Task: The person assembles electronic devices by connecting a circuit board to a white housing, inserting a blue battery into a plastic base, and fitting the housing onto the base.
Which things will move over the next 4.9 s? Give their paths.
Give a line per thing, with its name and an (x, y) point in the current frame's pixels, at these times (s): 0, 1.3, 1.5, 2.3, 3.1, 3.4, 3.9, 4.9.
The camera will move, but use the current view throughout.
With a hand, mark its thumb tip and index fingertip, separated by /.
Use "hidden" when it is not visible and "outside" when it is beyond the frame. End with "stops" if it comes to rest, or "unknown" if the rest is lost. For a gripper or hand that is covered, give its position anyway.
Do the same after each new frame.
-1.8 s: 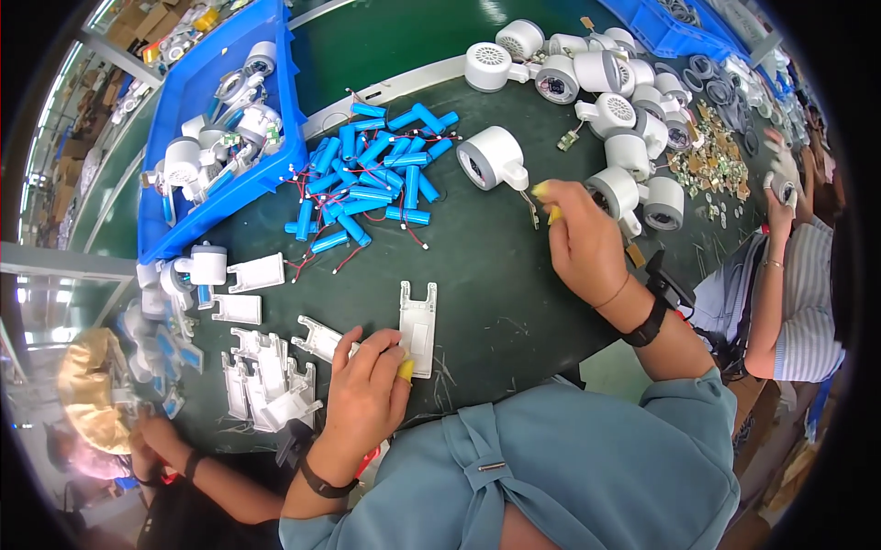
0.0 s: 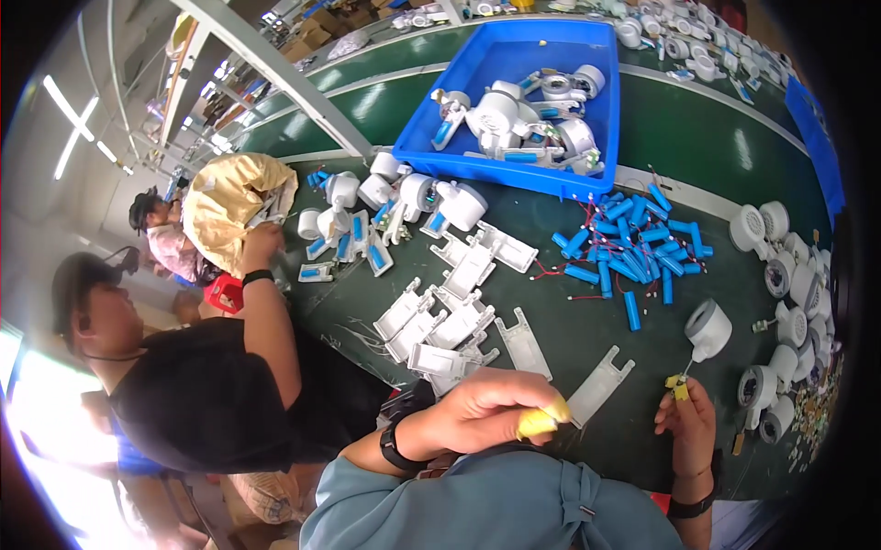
white fan housing with circuit board: (708, 329) (694, 351) (690, 348) (693, 355) (688, 352) (692, 353) (689, 372) (696, 369)
left hand: (538, 427)/(558, 414) (604, 409)/(616, 400) (604, 403)/(616, 390) (617, 417)/(633, 404) (615, 414)/(630, 397) (616, 420)/(638, 400) (617, 430)/(639, 409) (619, 436)/(639, 404)
right hand: (681, 389)/(669, 383) (650, 419)/(638, 416) (642, 416)/(629, 419) (635, 421)/(625, 422) (628, 423)/(627, 416) (630, 424)/(635, 427) (624, 429)/(626, 432) (637, 443)/(639, 448)

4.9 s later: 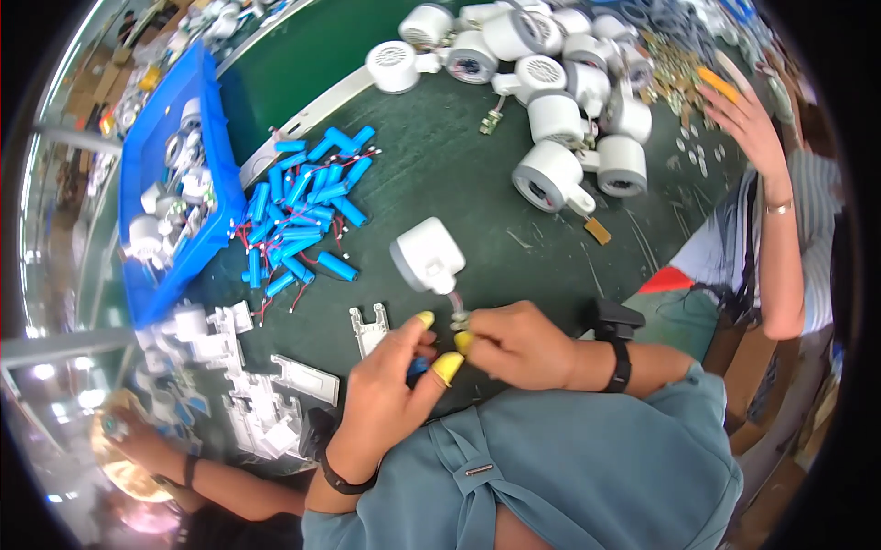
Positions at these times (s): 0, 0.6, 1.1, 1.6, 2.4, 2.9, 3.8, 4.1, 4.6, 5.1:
white fan housing with circuit board: (427, 256) (434, 250) (434, 250) (434, 250) (141, 380) (281, 349) (157, 372) (168, 379) stops
white plastic base: (370, 333) (366, 354) (378, 380) (407, 361) (309, 381) (249, 390) (174, 409) (181, 403) stops
white plastic base: (306, 379) (306, 379) (306, 379) (306, 379) (306, 379) (306, 379) (306, 379) (306, 379) (299, 320) (310, 372)
blue battery with wires: (418, 367) (456, 329) (402, 379) (412, 366) hidden hidden (196, 407) hidden hidden hidden
left hand: (442, 363)/(426, 325) (392, 387)/(350, 353) (410, 390)/(355, 345) (430, 376)/(403, 334) (115, 399)/(130, 399) (202, 353)/(223, 353) (124, 392)/(129, 393) (221, 374)/(217, 370) (325, 354)/(325, 342) (291, 316)/(291, 300)
right hand: (465, 353)/(479, 349) (479, 344)/(462, 320) (437, 372)/(410, 365) (493, 269)/(470, 232) (465, 256)/(440, 246) (374, 321)/(350, 335) outside outside (457, 397)/(422, 389) (594, 255)/(605, 229)

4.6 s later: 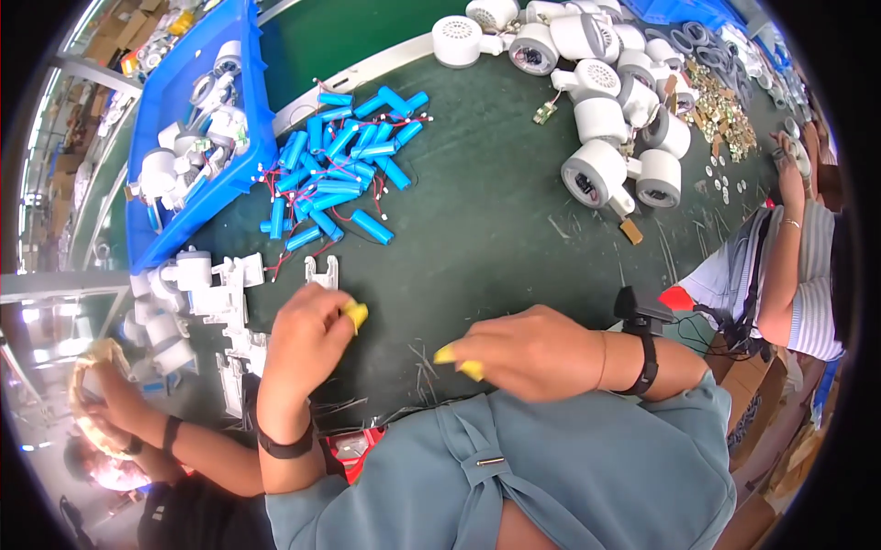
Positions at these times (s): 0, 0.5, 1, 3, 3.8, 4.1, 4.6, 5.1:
white fan housing with circuit board: (595, 173) (595, 173) (574, 168) (493, 251) (496, 246) (494, 246) (495, 248) (485, 252)
white plastic base: (322, 278) (328, 332) stops
blue battery with wires: (326, 225) (326, 225) (392, 254) (414, 300) (410, 297) (411, 300) (407, 296) (399, 302)
left hand: (341, 319)/(342, 306) (307, 277)/(309, 259) (367, 295)/(374, 267) (447, 341)/(446, 328) (457, 337)/(457, 305) (457, 335)/(452, 307) (457, 327)/(451, 305) (357, 356)/(311, 326)
right hand: (480, 377)/(448, 364) (619, 255)/(632, 232) (563, 248)/(548, 233) (478, 335)/(465, 329) (489, 336)/(463, 320) (487, 336)/(460, 318) (487, 331)/(461, 318) (432, 359)/(426, 321)

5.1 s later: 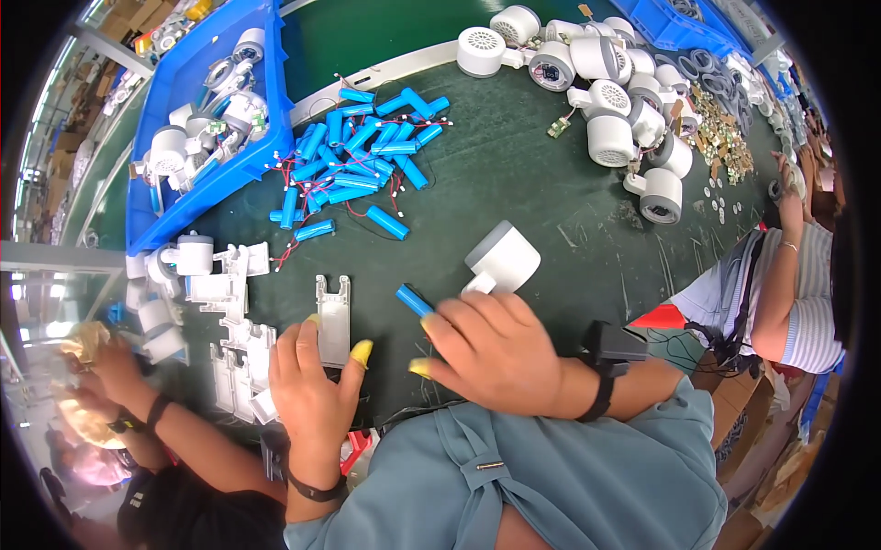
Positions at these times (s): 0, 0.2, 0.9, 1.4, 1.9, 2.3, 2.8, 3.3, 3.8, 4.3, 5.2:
white fan housing with circuit board: (502, 257) (507, 252) (524, 247) (524, 268) (478, 306) (139, 288) hidden hidden hidden hidden hidden
white fan housing with circuit board: (482, 51) (482, 51) (482, 51) (482, 51) (482, 51) (482, 51) (482, 51) (462, 95) (506, 171) stops
white plastic base: (333, 322) (339, 321) (409, 343) (448, 329) (429, 328) hidden hidden hidden hidden hidden hidden
white plastic base: hidden hidden hidden hidden hidden hidden hidden (286, 404) (412, 311) stops
blue battery with wires: (414, 301) (403, 299) (406, 344) hidden hidden hidden hidden hidden hidden hidden hidden
left hand: (363, 354)/(321, 319) (353, 369)/(312, 338) (403, 370)/(376, 314) (445, 360)/(428, 308) (409, 360)/(419, 338) (117, 312)/(112, 302) (172, 314)/(157, 304) (298, 426)/(261, 395) (390, 356)/(374, 319) (285, 277)/(280, 256) (291, 269)/(285, 252)
right hand: (442, 361)/(441, 321) (430, 324)/(423, 293) (447, 338)/(430, 334) (530, 294)/(531, 216) (492, 350)/(478, 253) (489, 337)/(463, 294) (532, 119)/(523, 78) (483, 132)/(500, 115) (535, 251)/(536, 229) (531, 267)/(516, 247) (528, 267)/(515, 263)

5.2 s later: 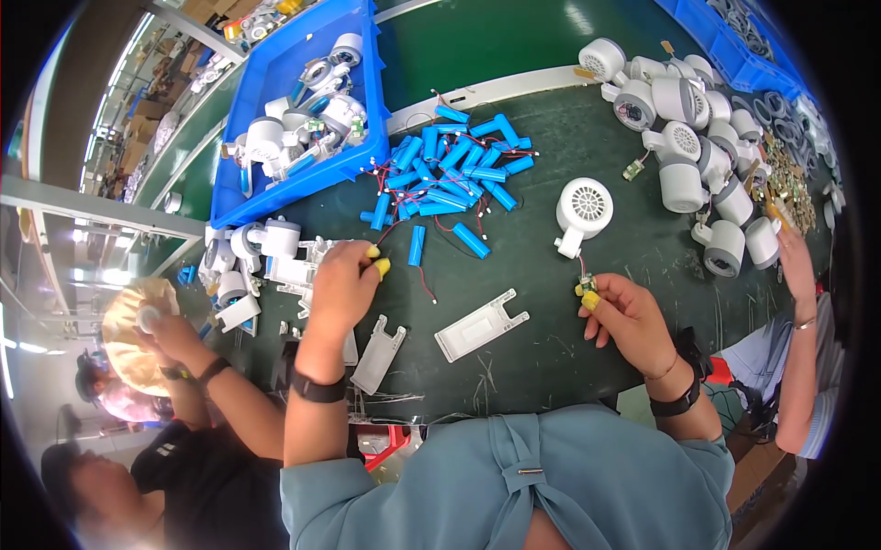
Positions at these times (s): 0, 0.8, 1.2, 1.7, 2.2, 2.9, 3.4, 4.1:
white fan housing with circuit board: (584, 209) (584, 209) (587, 209) (585, 210) (582, 208) (584, 208) (585, 224) (589, 231)
blue battery with wires: (416, 246) (416, 246) (416, 246) (416, 246) (416, 246) (416, 246) (469, 302) (544, 382)
blue battery with wires: (380, 210) (382, 210) (337, 286) (373, 252) stops
left hand: (371, 266)/(368, 250) (330, 227)/(343, 220) (234, 186)/(244, 168) (120, 220)/(132, 218) (137, 312)/(136, 308) (379, 290)/(394, 273) (435, 291)/(449, 271) (531, 343)/(543, 330)
right hand: (591, 299)/(580, 293) (590, 298)/(580, 290) (592, 297)/(580, 291) (594, 297)/(584, 289) (601, 295)/(590, 286) (597, 299)/(585, 291) (571, 319)/(557, 320) (573, 330)/(555, 330)

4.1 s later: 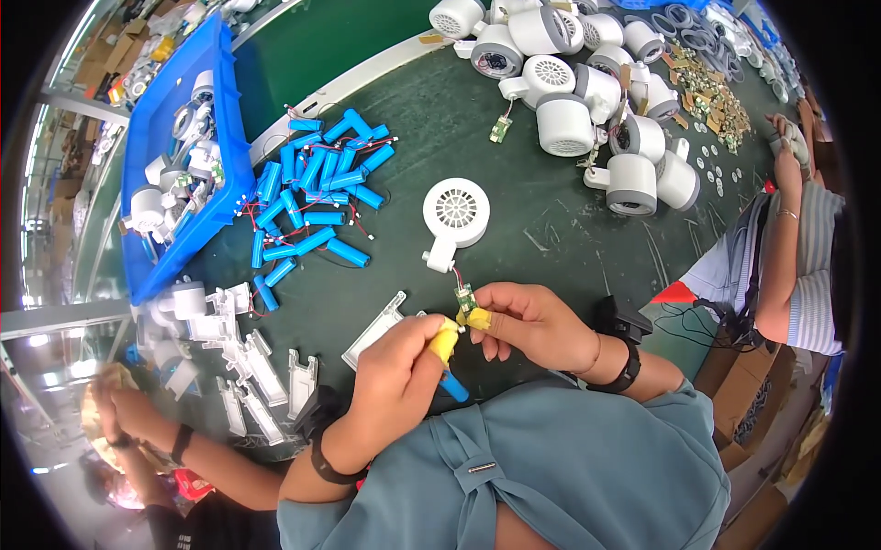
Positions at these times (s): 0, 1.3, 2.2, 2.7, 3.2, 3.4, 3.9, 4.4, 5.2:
white fan housing with circuit board: (456, 213) (459, 220) (454, 225) (434, 287) (486, 222) (469, 242) (469, 242) (469, 242) (147, 341)
white plastic base: (374, 333) (374, 333) (374, 333) (374, 333) (374, 333) (382, 331) (400, 357) (378, 358) hidden
blue battery with wires: (454, 386) (470, 366) (465, 372) (433, 400) (440, 349) (437, 338) (398, 357) hidden hidden
left hand: (435, 344)/(444, 327) (447, 328)/(450, 309) (453, 324)/(454, 309) (417, 354)/(436, 343) (381, 389)/(365, 350) (371, 375)/(339, 341) (399, 379)/(364, 338) (460, 330)/(451, 288) (138, 379)/(133, 367)
right hand: (482, 316)/(463, 321) (474, 322)/(472, 313) (473, 336)/(473, 323) (458, 308)/(434, 232) (507, 276)/(495, 228) (482, 344)/(457, 329) (436, 353)/(417, 345) (537, 255)/(527, 226) (524, 263)/(506, 244)

